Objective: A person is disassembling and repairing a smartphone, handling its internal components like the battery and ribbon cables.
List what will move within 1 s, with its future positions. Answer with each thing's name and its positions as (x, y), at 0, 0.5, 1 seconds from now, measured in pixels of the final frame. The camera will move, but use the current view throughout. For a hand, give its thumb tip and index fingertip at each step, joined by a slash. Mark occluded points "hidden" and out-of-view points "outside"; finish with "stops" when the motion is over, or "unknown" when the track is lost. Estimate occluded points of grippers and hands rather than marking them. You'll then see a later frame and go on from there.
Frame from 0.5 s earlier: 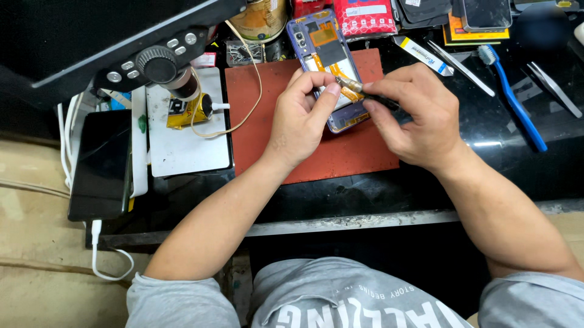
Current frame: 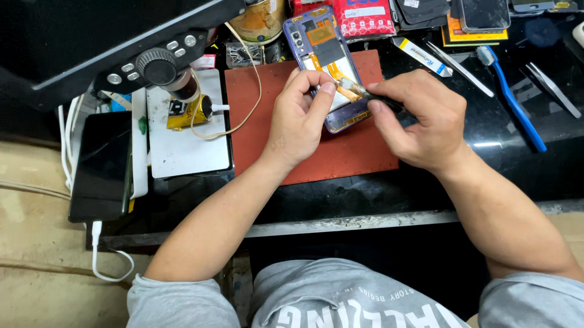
opened purple smartphone: (328, 67) (326, 66) (305, 46)
metal craft knife with dark handle: (372, 96) (372, 100) (361, 113)
left hand: (330, 85)/(335, 88) (330, 84)/(333, 85) (299, 73)/(296, 31)
right hand: (375, 98)/(372, 88) (373, 99)/(370, 93) (362, 117)/(358, 103)

